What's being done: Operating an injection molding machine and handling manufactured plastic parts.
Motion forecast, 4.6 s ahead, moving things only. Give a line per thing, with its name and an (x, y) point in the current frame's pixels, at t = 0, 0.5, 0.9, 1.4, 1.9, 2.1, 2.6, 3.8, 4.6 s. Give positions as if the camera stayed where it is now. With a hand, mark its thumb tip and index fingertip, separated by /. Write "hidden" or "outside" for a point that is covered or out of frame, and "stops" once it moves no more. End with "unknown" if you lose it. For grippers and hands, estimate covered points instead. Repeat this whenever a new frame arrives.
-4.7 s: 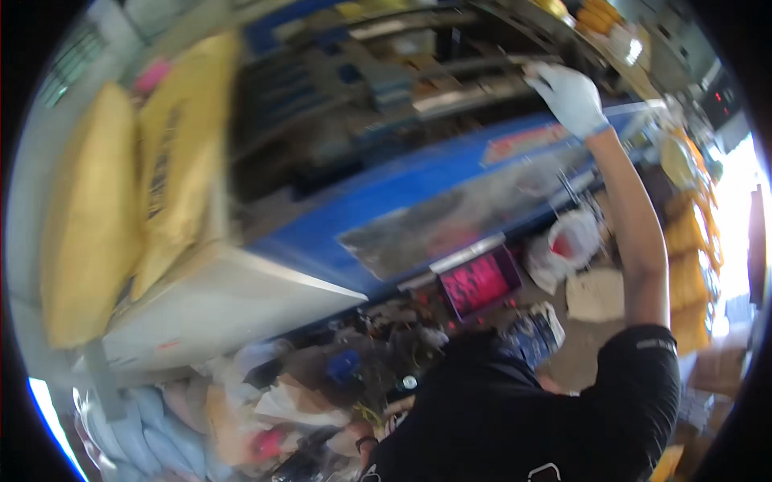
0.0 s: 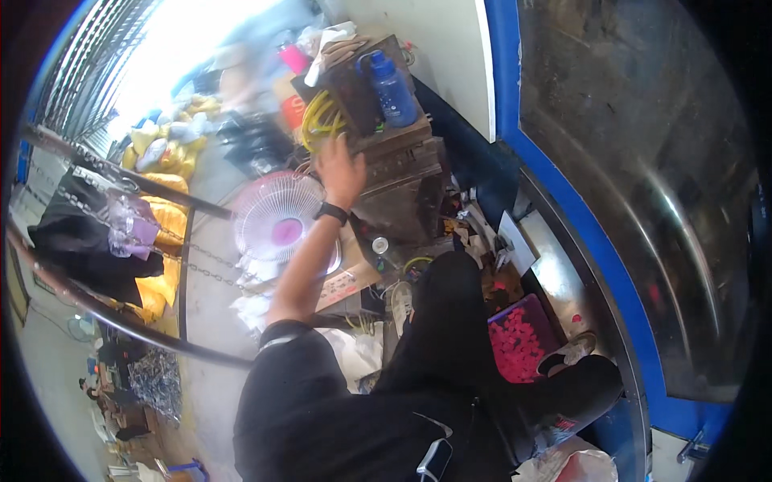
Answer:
blue sliding safety door with window and handle: (627, 217) (627, 217) (627, 217) (642, 139) (561, 18) (552, 13) (508, 15) (463, 31) (464, 32)
orange-handled pliers: hidden hidden hidden (678, 322) (625, 369) (622, 348) (738, 209) (743, 179) (743, 184)
left hand: (360, 157)/(342, 136) (424, 229)/(427, 220) (474, 216)/(480, 208) (576, 243)/(585, 226) (633, 232)/(638, 207) (635, 200)/(637, 191) (606, 163)/(603, 159) (567, 137)/(568, 134) (567, 136)/(568, 134)

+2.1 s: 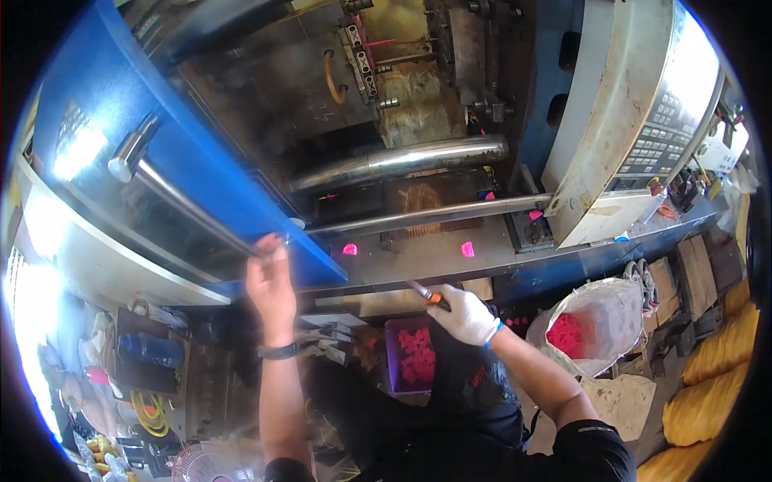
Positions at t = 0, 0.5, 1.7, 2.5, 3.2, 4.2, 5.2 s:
blue sliding safety door with window and handle: (151, 193) (139, 228) (134, 273) (135, 272) (136, 265) (129, 288) (137, 288)
orange-handled pliers: (429, 295) (391, 80) (378, 56) (382, 58) (408, 61) hidden (397, 29)
pink branched plastic runner: (379, 45) (379, 45) (367, 51) (371, 51) (395, 46) (377, 58) (384, 45)
left hand: (279, 252)/(277, 241) (246, 259)/(243, 257) (221, 274)/(221, 270) (221, 274)/(220, 270) (223, 273)/(221, 270) (211, 283)/(210, 281) (216, 281)/(213, 277)
right hand: (433, 311)/(436, 300) (395, 95)/(398, 100) (375, 67)/(379, 68) (382, 75)/(382, 72) (396, 69)/(402, 76) (371, 57)/(378, 60) (380, 29)/(386, 36)

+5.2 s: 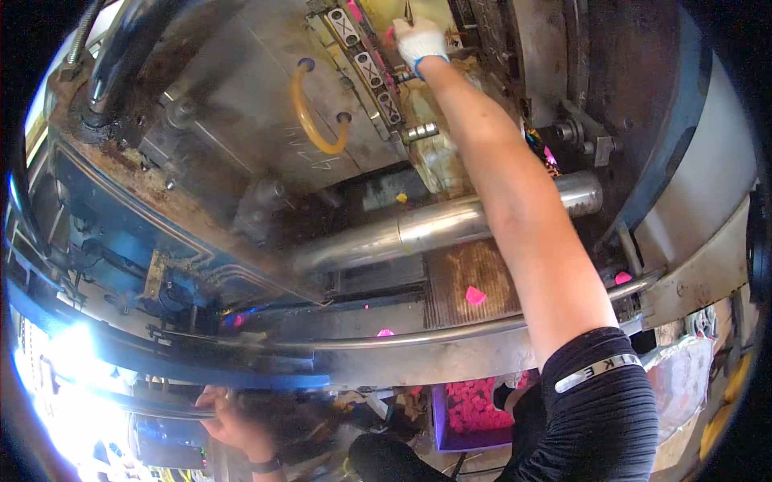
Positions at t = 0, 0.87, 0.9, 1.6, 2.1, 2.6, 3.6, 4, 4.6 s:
blue sliding safety door with window and handle: (145, 380) (139, 374) (137, 382) (130, 374) (132, 378) (134, 362) (104, 302) (128, 301) (210, 337)
orange-handled pliers: (409, 17) (385, 36) (374, 40) (392, 72) (393, 79) (439, 88) outside (576, 472) outside
left hand: (217, 400)/(213, 394) (221, 393)/(218, 386) (221, 394)/(218, 386) (217, 397)/(213, 391) (217, 400)/(215, 393) (218, 395)/(218, 389) (299, 406)/(293, 396) (378, 413)/(368, 407) (511, 421)/(506, 429)
right hand: (385, 19)/(397, 29) outside outside/(359, 1) (367, 51)/(372, 60) (378, 76)/(386, 72) (415, 82)/(420, 79) (584, 441)/(587, 435) outside (548, 476)/(544, 476)

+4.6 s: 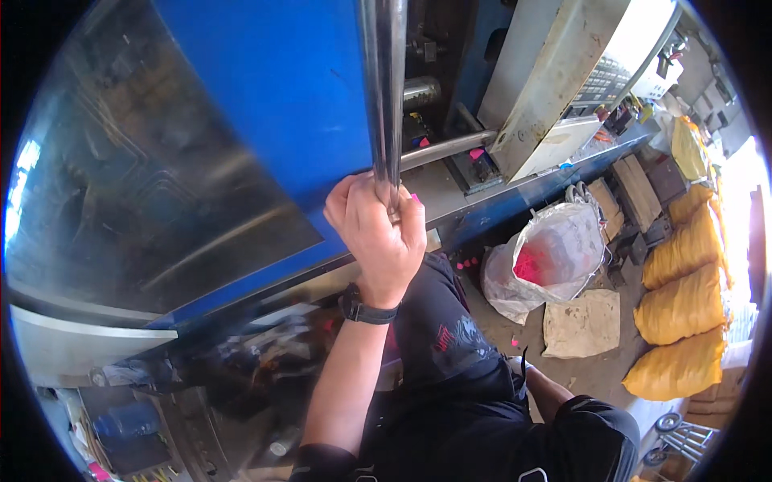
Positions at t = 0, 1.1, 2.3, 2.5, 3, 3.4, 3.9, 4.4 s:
blue sliding safety door with window and handle: (169, 169) (137, 186) (241, 86) (246, 82) (299, 80) (320, 65) (253, 117) (253, 117)
orange-handled pliers: (523, 364) (516, 379) (509, 374) (517, 376) (516, 369) (518, 369) (524, 373) (556, 313)
left hand: (401, 192)/(398, 190) (380, 193)/(377, 185) (543, 146)/(542, 136) (559, 143)/(557, 135) (566, 133)/(555, 137) (566, 141)/(554, 127) (433, 223)/(422, 204) (320, 327)/(319, 323)
right hand: (485, 359)/(481, 360) (483, 359)/(483, 360) (504, 372)/(503, 370) (513, 376)/(510, 373) (513, 376)/(509, 375) (516, 374)/(514, 373) (522, 379)/(521, 376) (547, 322)/(542, 319)

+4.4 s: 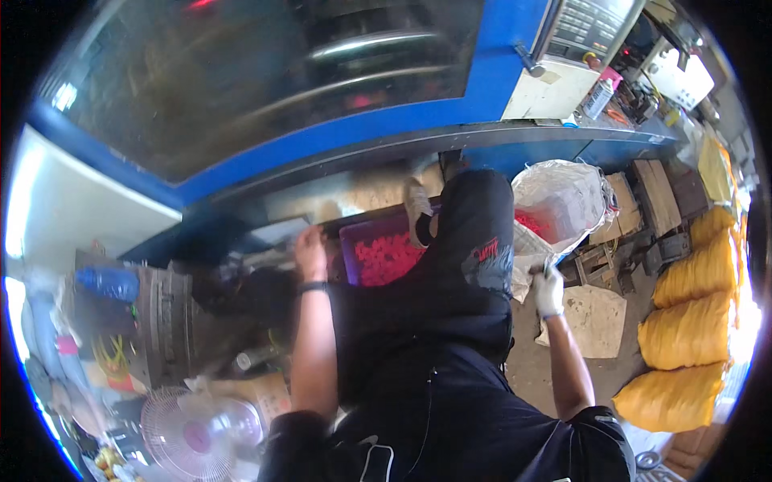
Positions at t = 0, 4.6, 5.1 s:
white-grey rectangular sheet: (277, 233) (293, 232) (290, 232)
left hand: (308, 234)/(309, 231) (325, 220)/(328, 225) (319, 221)/(323, 224)
right hand: (536, 272)/(531, 269) (581, 33)/(594, 46) unknown

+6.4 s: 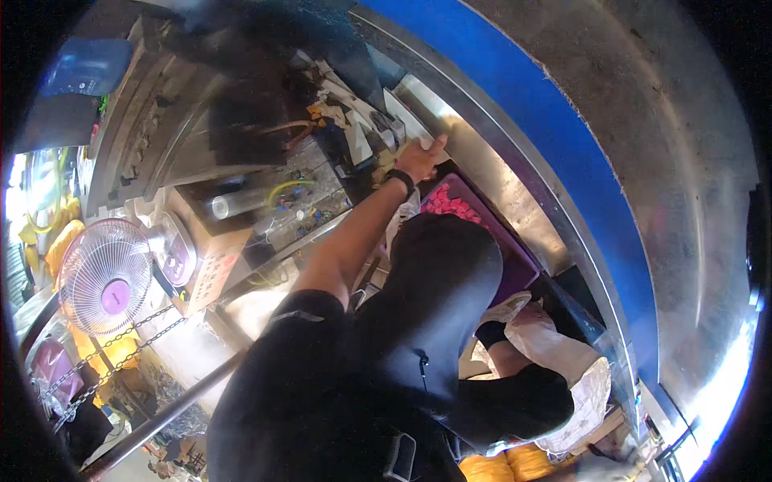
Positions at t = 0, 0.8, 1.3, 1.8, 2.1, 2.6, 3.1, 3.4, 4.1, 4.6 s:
orange-handled pliers: hidden (422, 172) (419, 174) (400, 136) (415, 130) (416, 134) (386, 167) (373, 166) (294, 143) (280, 176)
white-grey rectangular sheet: (409, 122) (403, 127) (409, 120) (402, 121) (412, 119) (415, 127) (386, 135) (379, 141) (340, 143) (336, 138)
left hand: (443, 137)/(431, 153) (423, 157)/(431, 167) (432, 128)/(425, 144) (426, 131)/(403, 130) (432, 126)/(415, 125) (429, 130)/(424, 132) (400, 149)/(398, 156) (385, 160)/(386, 169) (304, 152)/(301, 164) (279, 172)/(275, 160)
right hand: (642, 461)/(640, 450) (422, 181)/(426, 166) (428, 115)/(421, 99) (409, 110)/(395, 94) (438, 131)/(425, 119) (477, 217)/(474, 199) (408, 175)/(420, 172) (397, 188)/(404, 176) (414, 160)/(419, 137) (372, 125)/(380, 96)

